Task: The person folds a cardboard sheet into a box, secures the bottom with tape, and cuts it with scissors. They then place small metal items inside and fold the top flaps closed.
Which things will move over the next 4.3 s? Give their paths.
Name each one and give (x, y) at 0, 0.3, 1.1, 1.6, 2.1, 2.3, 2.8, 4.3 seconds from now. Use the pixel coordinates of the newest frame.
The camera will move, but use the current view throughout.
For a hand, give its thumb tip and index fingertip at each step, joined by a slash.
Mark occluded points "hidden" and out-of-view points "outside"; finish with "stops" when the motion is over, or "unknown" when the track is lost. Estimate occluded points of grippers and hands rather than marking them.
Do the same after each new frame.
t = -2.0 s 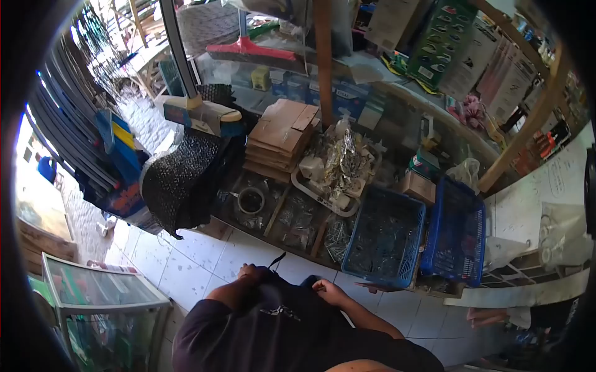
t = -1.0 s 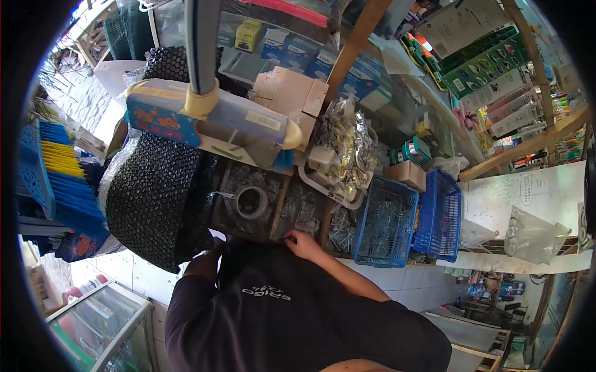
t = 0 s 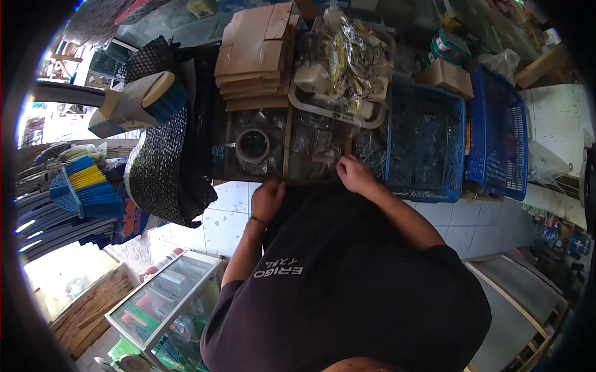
left hand: (284, 186)/(279, 190) (301, 162)/(286, 172) (299, 160)/(284, 167) (298, 161)/(284, 166) (298, 160)/(285, 165) (299, 159)/(285, 165) (305, 156)/(289, 162) (295, 160)/(289, 164)
right hand: (339, 166)/(341, 165) (337, 166)/(341, 165) (337, 165)/(342, 165) (337, 162)/(343, 164) (336, 161)/(343, 163) (337, 161)/(343, 163) (336, 156)/(340, 156) (264, 64)/(254, 51)

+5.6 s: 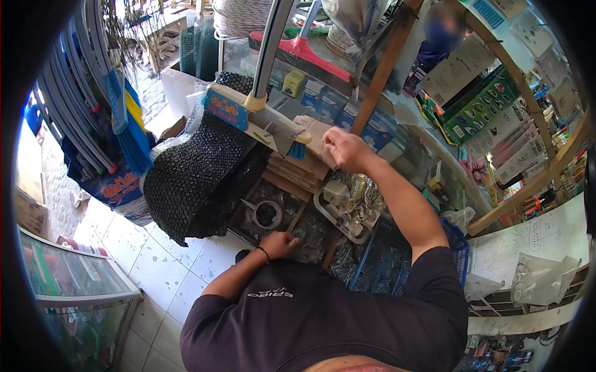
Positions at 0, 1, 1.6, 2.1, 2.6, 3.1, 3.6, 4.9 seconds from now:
flattened brown cardboard box: (317, 141) (311, 182) (306, 182) (314, 181) (310, 181) (313, 187) (375, 204) (399, 236)
strip of clear tape: hidden hidden hidden (329, 196) (331, 196) (356, 210) (416, 271) (413, 316)
left hand: (298, 240)/(289, 243) (304, 199)/(314, 208) (299, 196)/(311, 207) (302, 198)/(313, 211) (301, 198)/(313, 208) (301, 204)/(308, 212) (367, 218)/(370, 220) (400, 249)/(399, 250)
right hand: (329, 146)/(328, 141) (331, 197)/(330, 194) (323, 210)/(322, 200) (333, 197)/(334, 195) (341, 192)/(338, 194) (364, 210)/(357, 210) (421, 274)/(416, 269) (407, 317)/(415, 315)

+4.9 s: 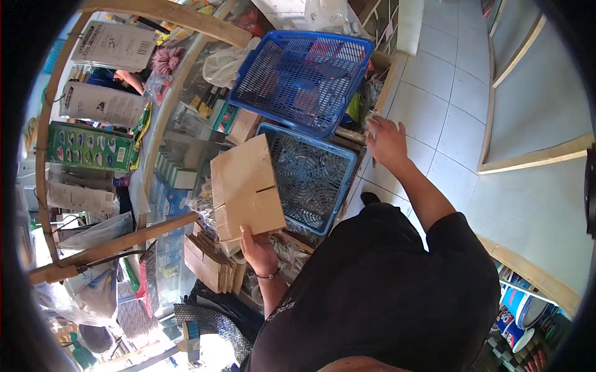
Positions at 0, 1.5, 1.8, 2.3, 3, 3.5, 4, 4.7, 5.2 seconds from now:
flattened brown cardboard box: (247, 189) (227, 296) (221, 298) (232, 297) (255, 251) (273, 198) (279, 193) (291, 231) (251, 261)
strip of clear tape: hidden hidden hidden (225, 301) (270, 232) (377, 114) (374, 113) hidden hidden
left hand: (242, 227)/(249, 214) (225, 310)/(223, 295) (231, 307)/(228, 297) (240, 303)/(238, 294) (249, 283)/(246, 273) (253, 240)/(252, 231) (263, 236)/(259, 228) (267, 266)/(265, 271) (236, 297)/(230, 293)
right hand: (372, 137)/(370, 120) (221, 305)/(208, 297) (220, 302)/(210, 298) (225, 299)/(222, 296) (276, 236)/(273, 223) (376, 111)/(380, 114) (378, 116)/(381, 110) (330, 156)/(315, 188) (251, 238)/(248, 229)

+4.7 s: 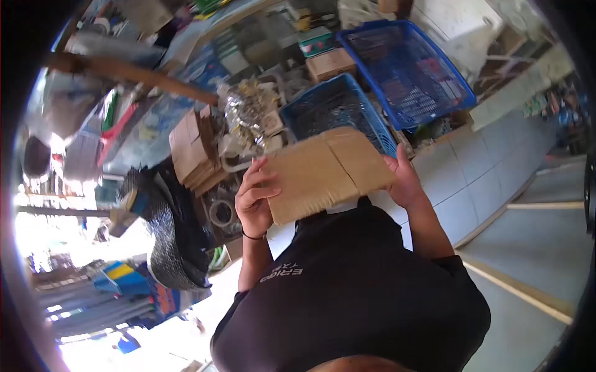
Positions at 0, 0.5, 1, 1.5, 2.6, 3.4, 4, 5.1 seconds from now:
flattened brown cardboard box: (326, 174) (259, 174) (232, 182) (205, 205) (199, 209) (198, 207) (197, 207) (233, 204)
strip of clear tape: hidden hidden hidden hidden hidden hidden (190, 196) (254, 138)
left hand: (280, 188)/(278, 191) (209, 199)/(206, 191) (199, 216)/(198, 210) (194, 188)/(204, 183) (185, 189)/(197, 188) (186, 187)/(197, 186) (185, 187)/(197, 187) (201, 187)/(212, 180)
right hand: (400, 144)/(365, 157) (291, 152)/(289, 142) (244, 161)/(246, 155) (203, 187)/(193, 172) (194, 191)/(185, 188) (195, 191)/(191, 188) (191, 193)/(189, 190) (255, 139)/(266, 131)

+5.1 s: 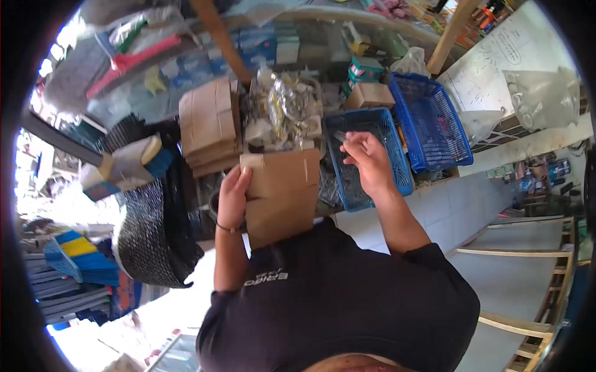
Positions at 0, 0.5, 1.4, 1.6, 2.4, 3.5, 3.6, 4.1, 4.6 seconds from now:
flattened brown cardboard box: (281, 196) (347, 189) (394, 196) (393, 196) (413, 179) (405, 194) (404, 193) (388, 191) (381, 187)
strip of clear tape: (340, 138) (421, 172) (426, 185) (425, 184) hidden hidden hidden hidden hidden
left hand: (248, 167)/(260, 164) (325, 155)/(328, 152) (395, 162)/(386, 159) (392, 162)/(387, 160) (405, 153)/(402, 150) (386, 179)/(381, 170) (383, 177)/(379, 169) (373, 174)/(369, 166) (368, 165)/(363, 161)
right hand: (347, 140)/(351, 136) (421, 176)/(422, 168) (432, 183)/(434, 192) (428, 183)/(427, 195) (445, 193)/(446, 193) (421, 179)/(422, 176) (423, 179)/(424, 177) (431, 176)/(431, 172) (430, 190)/(431, 190)

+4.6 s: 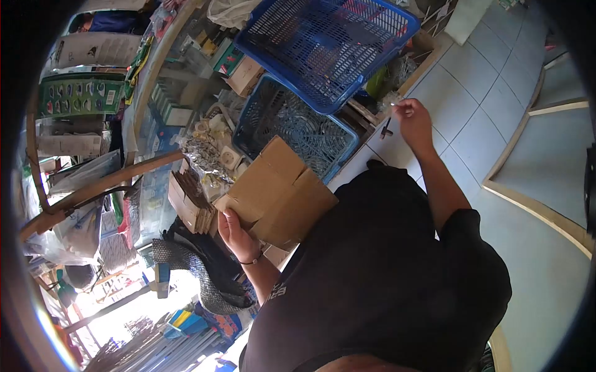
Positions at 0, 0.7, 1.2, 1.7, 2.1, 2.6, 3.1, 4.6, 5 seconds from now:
flattened brown cardboard box: (277, 193) (277, 193) (276, 196) (280, 200) (283, 200) (264, 219) (222, 256) (213, 261) (218, 257)
left hand: (224, 210)/(232, 197) (225, 211)/(233, 198) (227, 213)/(234, 198) (229, 216)/(236, 203) (229, 214)/(237, 200) (221, 230)/(228, 216) (208, 266)/(207, 256) (214, 265)/(196, 260) (236, 269)/(209, 257)
right hand: (393, 108)/(398, 105) (397, 92)/(398, 91) (396, 95)/(399, 90) (403, 105)/(398, 96) (400, 104)/(394, 98) (308, 193)/(305, 177) (231, 241)/(228, 235) (211, 254)/(205, 243) (207, 251)/(200, 235)

